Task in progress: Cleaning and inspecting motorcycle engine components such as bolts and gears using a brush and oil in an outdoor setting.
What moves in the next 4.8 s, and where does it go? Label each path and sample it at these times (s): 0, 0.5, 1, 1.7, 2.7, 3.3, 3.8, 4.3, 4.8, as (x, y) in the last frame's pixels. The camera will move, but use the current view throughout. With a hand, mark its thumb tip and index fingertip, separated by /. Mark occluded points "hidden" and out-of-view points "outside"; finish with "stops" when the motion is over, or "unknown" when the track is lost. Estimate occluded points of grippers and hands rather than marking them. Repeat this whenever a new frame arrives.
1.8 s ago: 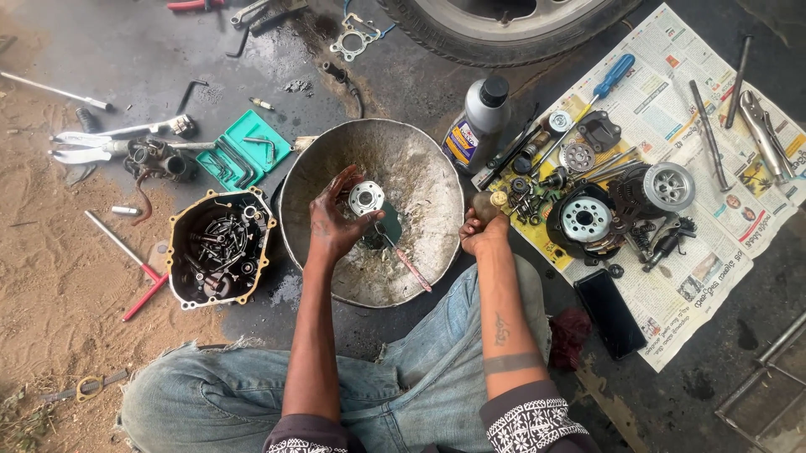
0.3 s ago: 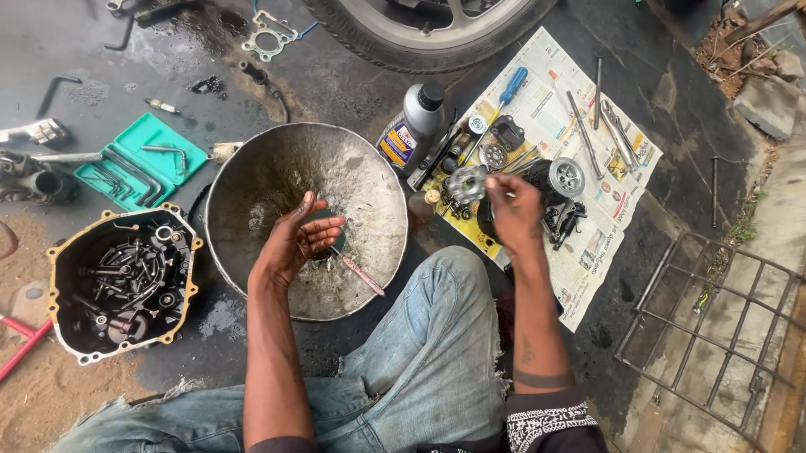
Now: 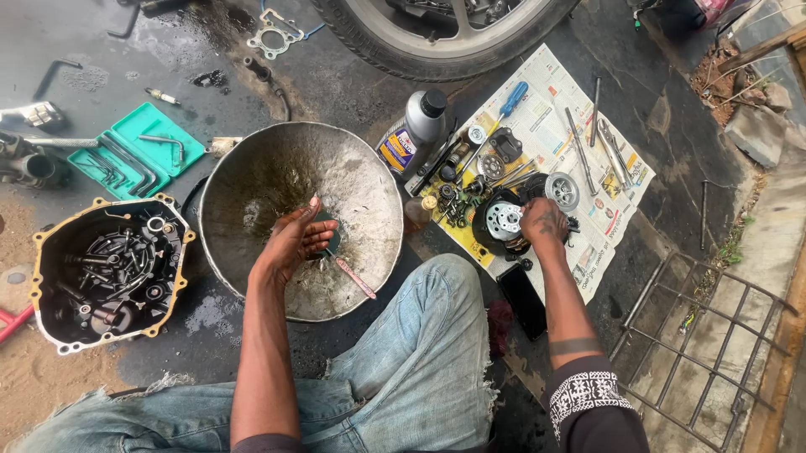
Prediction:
bunch of steel bolts: (120, 262) (120, 262) (120, 262) hidden hidden outside outside outside outside
left hand: (316, 199)/(316, 206) (338, 211)/(336, 216) (380, 212)/(367, 200) (383, 191)/(380, 205) (70, 206)/(91, 203) outside outside outside outside
right hand: (525, 210)/(526, 216) (488, 163)/(488, 156) (140, 284)/(129, 275) (117, 277)/(102, 269) (78, 197)/(74, 187) outside (93, 271)/(73, 249) (96, 269)/(90, 259) (104, 270)/(103, 263)

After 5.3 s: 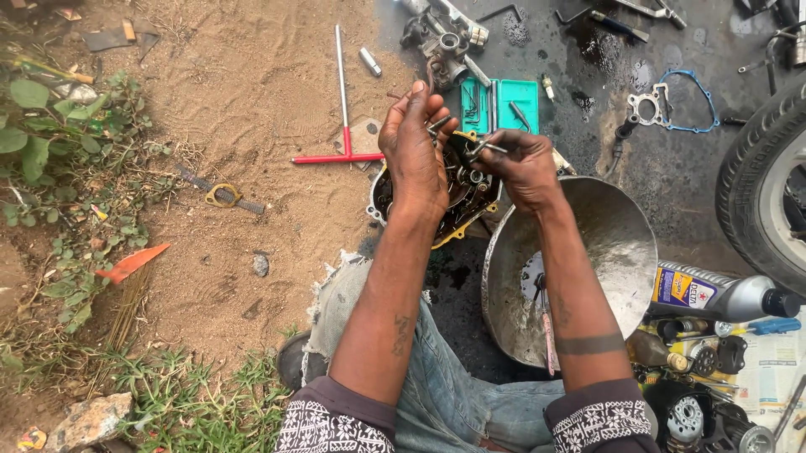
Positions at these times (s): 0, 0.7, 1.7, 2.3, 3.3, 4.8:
left hand: (420, 87)/(430, 93) (406, 93)/(435, 85) (414, 94)/(454, 85) (395, 99)/(427, 96) (401, 103)/(431, 98) (414, 106)/(443, 106)
right hand: (480, 156)/(481, 145) (452, 173)/(451, 164) (450, 175)/(455, 168) (472, 120)/(476, 105) (416, 174)/(429, 189) (470, 116)/(488, 84)

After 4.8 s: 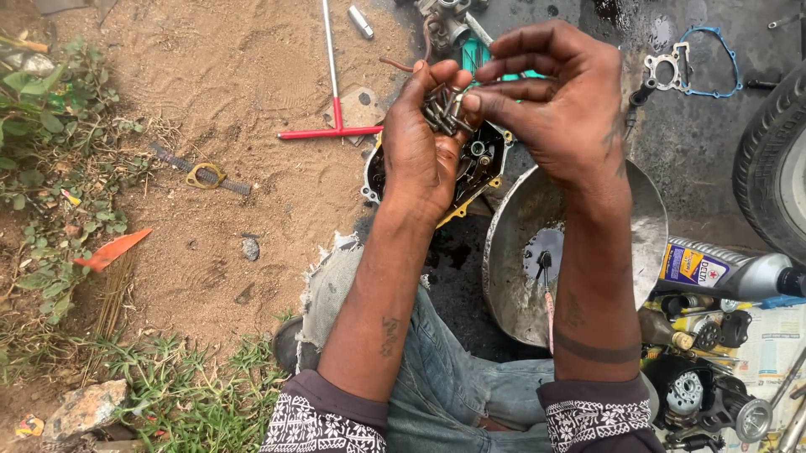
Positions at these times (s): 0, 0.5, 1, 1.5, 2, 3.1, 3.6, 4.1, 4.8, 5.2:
bunch of steel bolts: (445, 109) (432, 110) (419, 106) (415, 99) (419, 103) (422, 108) (453, 125) (475, 143) (477, 146) (471, 138)
left hand: (417, 72)/(450, 72) (403, 70)/(433, 73) (392, 69)/(424, 65) (384, 63)/(416, 57) (386, 65)/(418, 61) (390, 69)/(426, 65) (421, 82)/(453, 87) (453, 106)/(483, 110) (454, 108)/(481, 113) (446, 99)/(476, 104)
right hand: (482, 86)/(504, 47) (437, 152)/(439, 147) (443, 154)/(443, 147) (445, 165)/(446, 161) (416, 164)/(416, 151) (419, 140)/(423, 120) (428, 144)/(427, 133) (437, 140)/(434, 130) (437, 148)/(437, 143) (471, 147)/(468, 149)

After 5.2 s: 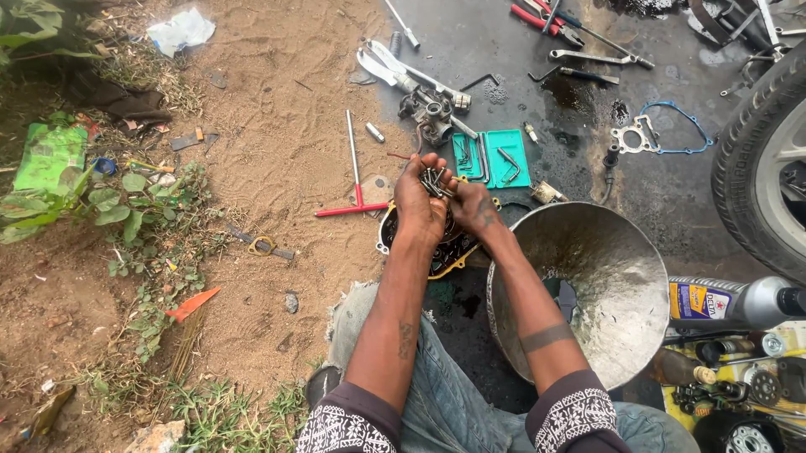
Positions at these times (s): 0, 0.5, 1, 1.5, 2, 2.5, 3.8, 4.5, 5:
bunch of steel bolts: (436, 182) (493, 217) (565, 309) (563, 303) (545, 305) (550, 300) (541, 298) (539, 286) (540, 289)
left hand: (413, 158)/(434, 158) (486, 181)/(505, 198) (561, 279)/(582, 292) (551, 274)/(573, 284) (542, 274)/(545, 282) (551, 281)/(545, 268) (528, 293)/(538, 284) (524, 277)/(535, 268) (523, 275)/(528, 271)
right hand: (454, 199)/(453, 202) (602, 275)/(608, 258) (607, 321)/(612, 304) (577, 322)/(584, 295) (544, 324)/(565, 295) (560, 322)/(573, 305) (541, 313)/(549, 285) (548, 301)/(550, 274) (544, 313)/(549, 279)

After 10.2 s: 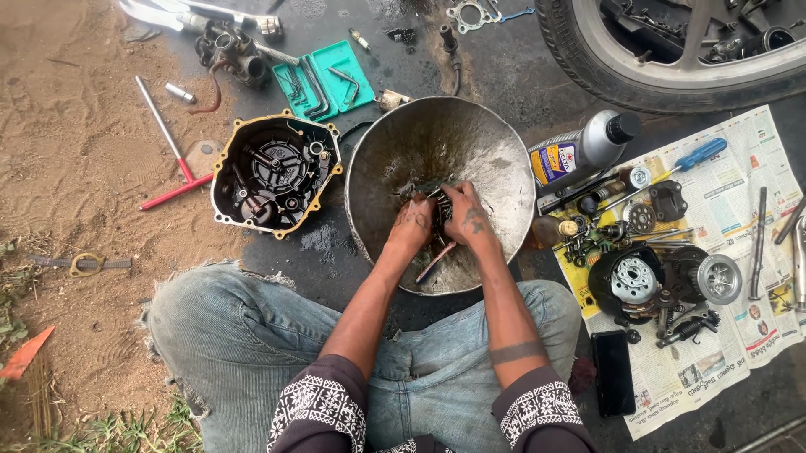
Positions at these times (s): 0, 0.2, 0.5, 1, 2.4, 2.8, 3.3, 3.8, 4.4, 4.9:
bunch of steel bolts: (440, 205) (434, 211) (431, 204) (426, 216) (419, 208) (424, 214) (436, 207) (430, 219) (436, 215) (435, 214)
left hand: (422, 208)/(429, 202) (409, 207)/(416, 195) (410, 210)/(414, 198) (408, 204)/(409, 206) (402, 198)/(407, 181) (401, 201)/(408, 177) (412, 212)/(421, 202) (414, 210)/(419, 203) (412, 207)/(422, 196) (412, 209)/(423, 193)
right hand: (453, 222)/(446, 186) (444, 241)/(444, 188) (431, 228)/(438, 189) (419, 236)/(418, 203) (419, 219)/(418, 197) (428, 217)/(425, 205) (430, 221)/(446, 187) (423, 245)/(430, 195) (434, 229)/(434, 197) (428, 241)/(435, 195)

